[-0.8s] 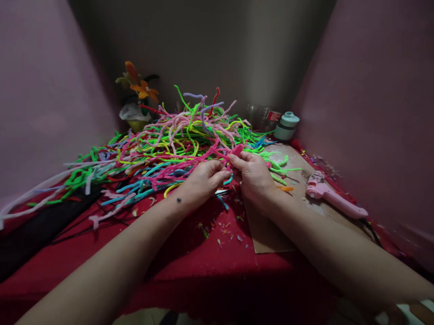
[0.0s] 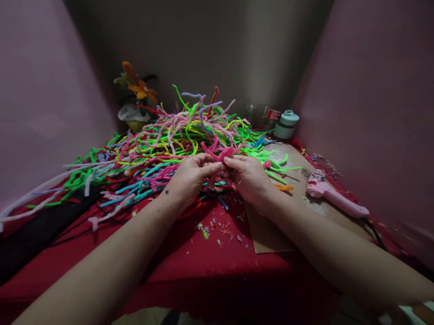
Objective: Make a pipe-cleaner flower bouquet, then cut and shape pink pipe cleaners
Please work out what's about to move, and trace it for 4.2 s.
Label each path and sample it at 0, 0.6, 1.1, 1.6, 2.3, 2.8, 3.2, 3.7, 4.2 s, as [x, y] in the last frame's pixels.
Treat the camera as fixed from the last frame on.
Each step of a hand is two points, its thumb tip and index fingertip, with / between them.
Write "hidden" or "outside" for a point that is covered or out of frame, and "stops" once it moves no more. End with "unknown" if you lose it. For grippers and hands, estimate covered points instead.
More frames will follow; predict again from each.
right hand: [223, 159]/[223, 168] [224, 166]/[229, 169] [227, 167]/[231, 168] [224, 169]/[226, 169] [225, 164]/[225, 159] [221, 158]/[221, 160] stops

